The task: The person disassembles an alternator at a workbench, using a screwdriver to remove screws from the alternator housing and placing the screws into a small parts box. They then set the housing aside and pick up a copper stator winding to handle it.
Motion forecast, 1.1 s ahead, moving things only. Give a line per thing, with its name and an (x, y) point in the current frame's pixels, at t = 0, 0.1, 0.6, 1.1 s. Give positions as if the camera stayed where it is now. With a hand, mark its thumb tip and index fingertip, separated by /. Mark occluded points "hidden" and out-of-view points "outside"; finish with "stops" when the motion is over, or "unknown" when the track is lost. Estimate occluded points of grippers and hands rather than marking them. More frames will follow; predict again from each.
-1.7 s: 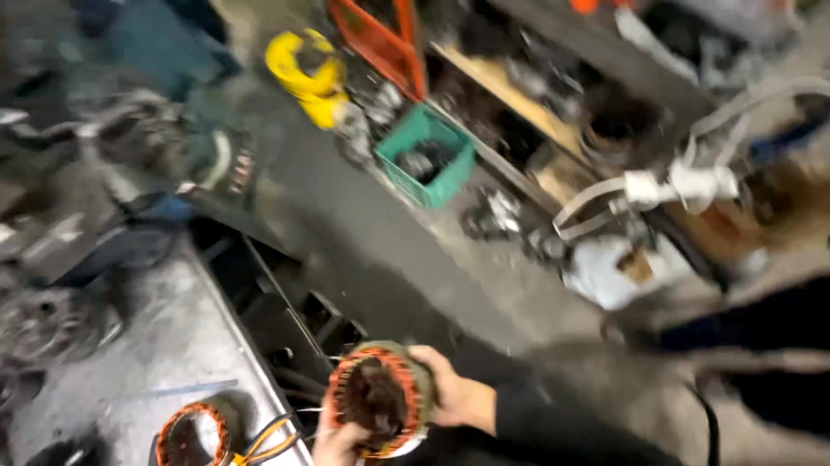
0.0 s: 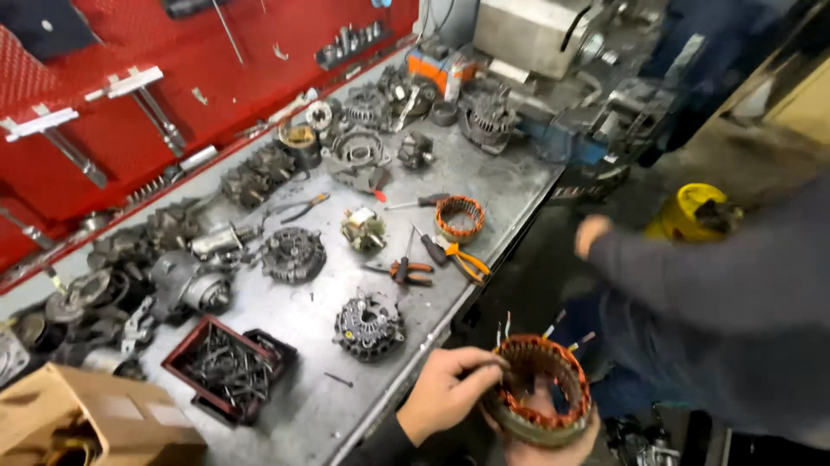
large copper-wound stator with wire leads: (539, 391) (548, 390) (519, 364) (513, 332)
left hand: (494, 367)/(501, 363) (505, 370)/(507, 361) (498, 375)/(498, 369) (487, 338)/(493, 335)

